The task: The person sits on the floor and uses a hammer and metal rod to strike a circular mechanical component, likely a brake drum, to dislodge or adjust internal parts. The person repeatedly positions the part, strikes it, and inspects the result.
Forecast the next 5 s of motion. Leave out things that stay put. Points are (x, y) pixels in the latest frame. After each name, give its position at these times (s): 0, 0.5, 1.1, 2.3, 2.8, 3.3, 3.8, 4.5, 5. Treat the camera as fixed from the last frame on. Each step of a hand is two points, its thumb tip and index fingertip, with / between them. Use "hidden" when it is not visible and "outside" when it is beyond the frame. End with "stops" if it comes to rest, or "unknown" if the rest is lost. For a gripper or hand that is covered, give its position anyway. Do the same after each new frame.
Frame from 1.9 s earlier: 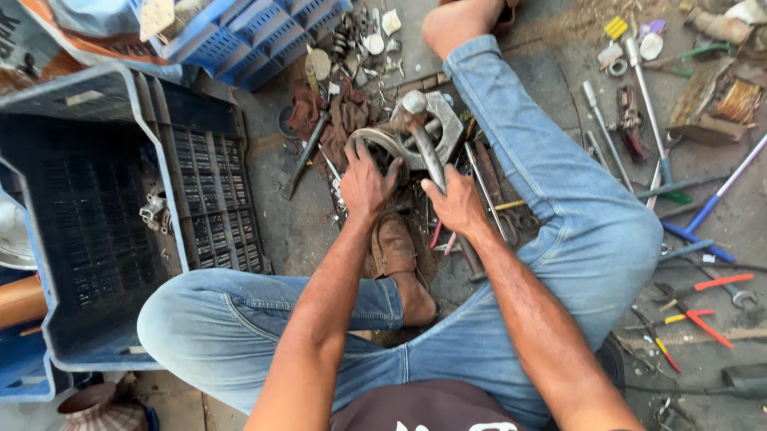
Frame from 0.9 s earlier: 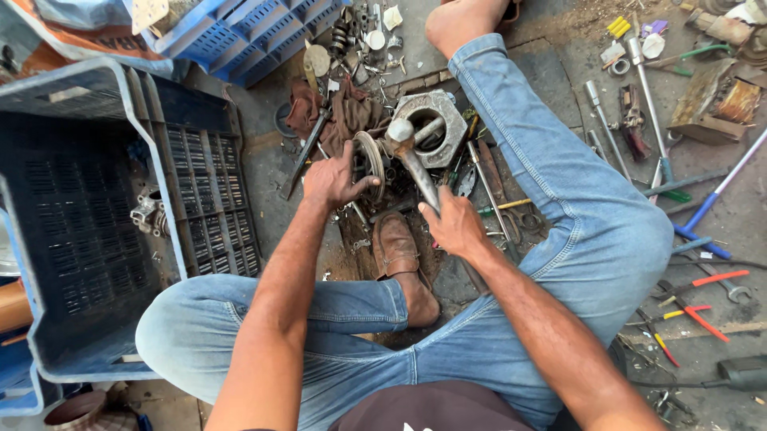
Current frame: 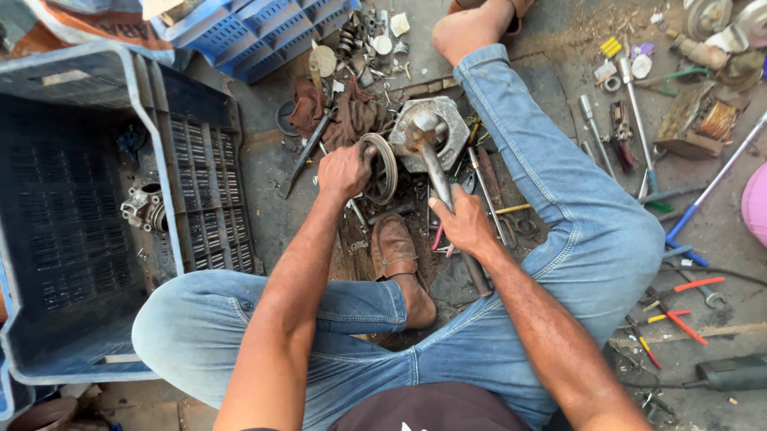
hammer with metal handle: (440, 180) (425, 177) (425, 175) (445, 170) (436, 173) (438, 169) (437, 165) (457, 149) (454, 151)
round white mechanical part with pulley and shaft: (376, 169) (381, 164) (379, 165) (373, 173) (385, 174) (380, 174) (383, 174) (385, 183) (401, 164)
left hand: (373, 148)/(365, 150) (376, 144)/(368, 151) (364, 171)/(343, 171) (355, 174)/(343, 184) (361, 192)/(362, 180) (349, 185)/(359, 175) (360, 195)/(362, 176) (400, 149)/(383, 149) (420, 151)/(399, 127)
right hand: (432, 200)/(449, 205) (423, 198)/(437, 202) (425, 196)/(439, 198) (449, 189)/(464, 198) (440, 189)/(455, 201) (444, 185)/(455, 202) (440, 180)/(451, 192) (456, 165)/(464, 185) (455, 168)/(466, 184)

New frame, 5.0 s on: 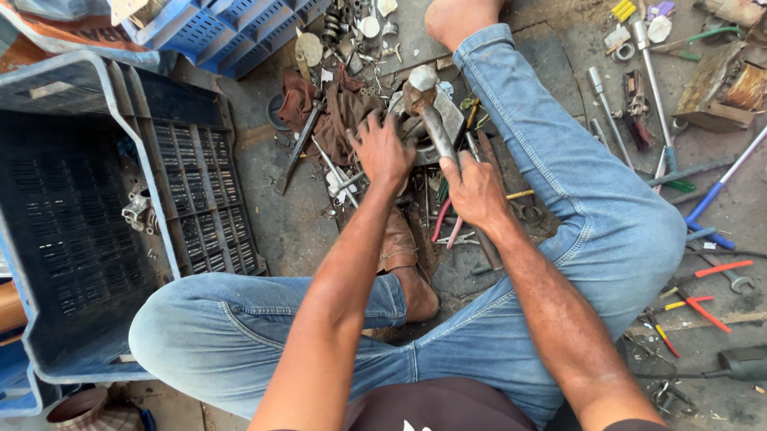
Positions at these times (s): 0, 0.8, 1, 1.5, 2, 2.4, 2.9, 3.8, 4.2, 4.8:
hammer with metal handle: (442, 141) (373, 196) (325, 239) (350, 195) (346, 200) (354, 199) (413, 160) (465, 147) (473, 143) (445, 175)
round white mechanical part with pulley and shaft: (391, 156) (365, 171) (363, 174) (362, 173) (351, 175) (355, 172) (349, 168) (364, 167) (364, 167) (356, 173)
left hand: (410, 141)/(387, 117) (352, 177)/(351, 182) (352, 179)/(351, 181) (354, 178)/(353, 178) (346, 170)/(345, 176) (350, 181)/(349, 187) (341, 175)/(339, 180) (396, 143)/(400, 132) (349, 102)/(311, 93) (377, 179)/(337, 178)
right hand: (444, 159)/(458, 175) (431, 188)/(441, 191) (420, 211)/(431, 191) (420, 180)/(436, 182) (404, 180)/(425, 177) (418, 197)/(433, 192) (462, 164)/(472, 162) (458, 141)/(468, 153) (461, 134)/(467, 148) (429, 170)/(450, 168)

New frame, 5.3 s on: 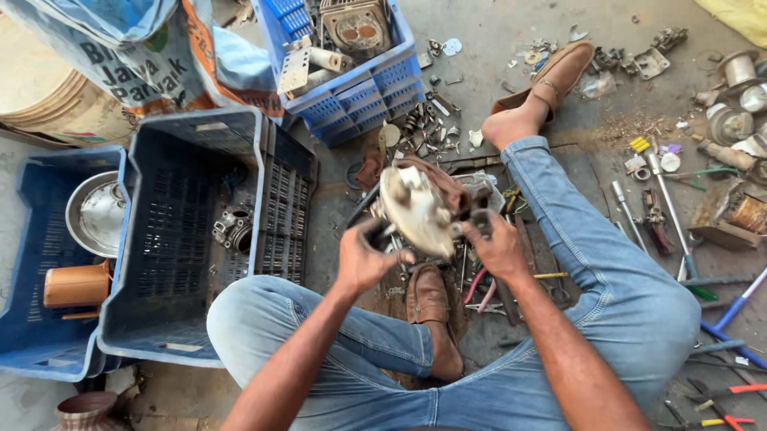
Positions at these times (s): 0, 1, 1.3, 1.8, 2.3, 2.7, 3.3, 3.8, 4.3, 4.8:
round white mechanical part with pulley and shaft: (416, 213) (448, 229) (445, 226) (454, 231) (438, 256) (444, 257) (450, 251) (454, 251) (455, 243) (450, 237)
left hand: (419, 256)/(395, 220) (423, 258)/(427, 254) (422, 259)/(421, 241) (426, 276)/(421, 245) (433, 302)/(437, 263) (430, 298)/(432, 260) (436, 301)/(437, 263) (420, 309)/(419, 274) (439, 308)/(441, 275) (425, 274)/(418, 249)
right hand: (467, 227)/(473, 218) (476, 228)/(451, 220) (473, 228)/(452, 212) (472, 240)/(452, 214) (457, 264)/(449, 232) (462, 261)/(450, 233) (468, 255)/(455, 231) (475, 248)/(459, 227) (473, 247)/(459, 227) (468, 243)/(455, 227)

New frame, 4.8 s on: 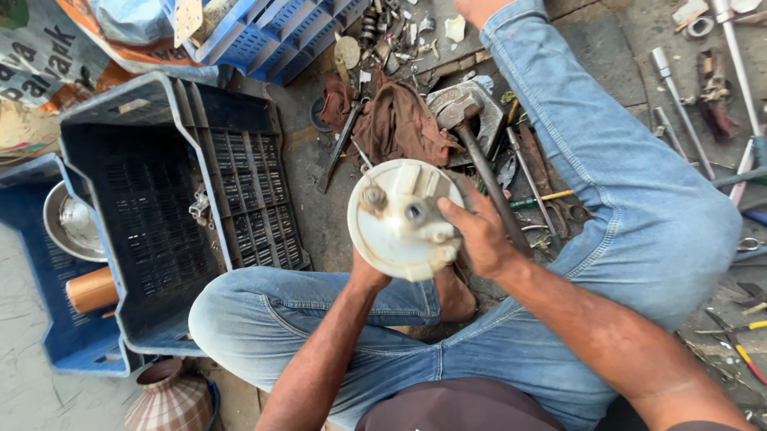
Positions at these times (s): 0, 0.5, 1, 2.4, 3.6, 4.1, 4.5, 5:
round white mechanical part with pulley and shaft: (406, 219) (412, 187) (396, 199) (424, 169) (407, 204) (418, 235) (441, 243) (423, 253)
left hand: (408, 234)/(396, 205) (376, 208)/(387, 190) (357, 212)/(374, 186) (400, 167)/(401, 160) (380, 214)/(384, 173) (370, 236)/(391, 178) (444, 233)/(433, 200) (421, 230)/(419, 209)
right hand: (443, 203)/(429, 179) (442, 186)/(438, 158) (421, 204)/(425, 166) (430, 180)/(453, 138) (420, 236)/(452, 172) (438, 288)/(459, 226) (475, 295)/(475, 238) (458, 300)/(455, 244)

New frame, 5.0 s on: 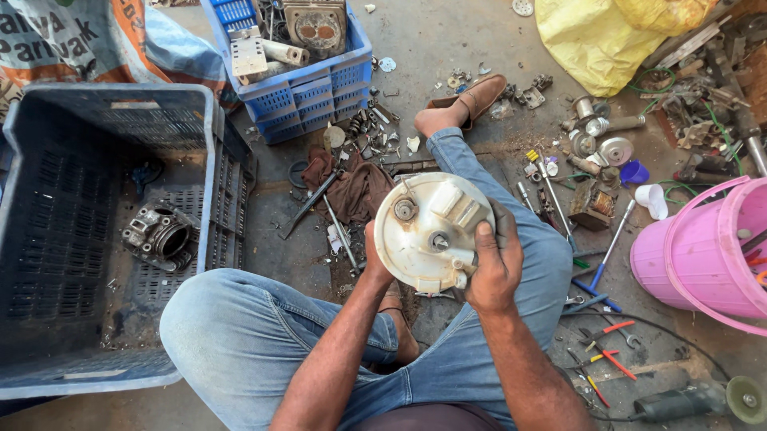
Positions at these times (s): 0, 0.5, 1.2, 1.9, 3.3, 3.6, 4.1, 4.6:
hammer with metal handle: (444, 272) (444, 272) (444, 272) (444, 272) (432, 233) (430, 239) (415, 225) (416, 225)
round white mechanical part with pulley and shaft: (434, 232) (430, 231) (430, 222) (391, 215) (362, 249) (371, 248) stops
left hand: (417, 234)/(415, 221) (418, 245)/(403, 212) (431, 263)/(444, 246) (392, 245)/(387, 238) (365, 269)/(353, 265) (369, 266)/(360, 260) (371, 263)/(366, 259) (367, 261)/(365, 257)
right hand: (485, 224)/(477, 201) (481, 220)/(472, 198) (473, 210)/(466, 193) (416, 215)/(408, 213) (414, 197)/(431, 191) (416, 243)/(425, 252) (418, 236)/(427, 238) (418, 237)/(430, 240)

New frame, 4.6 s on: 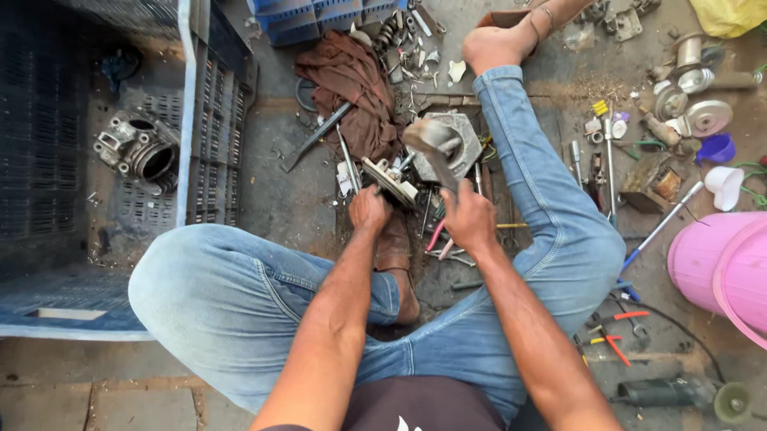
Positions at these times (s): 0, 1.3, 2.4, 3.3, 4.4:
hammer with metal handle: (446, 174) (457, 161) (449, 175) (443, 170) (449, 168)
left hand: (380, 196)/(377, 190) (383, 198)/(376, 188) (370, 196)/(361, 176) (372, 192)/(367, 176) (370, 192)/(364, 182)

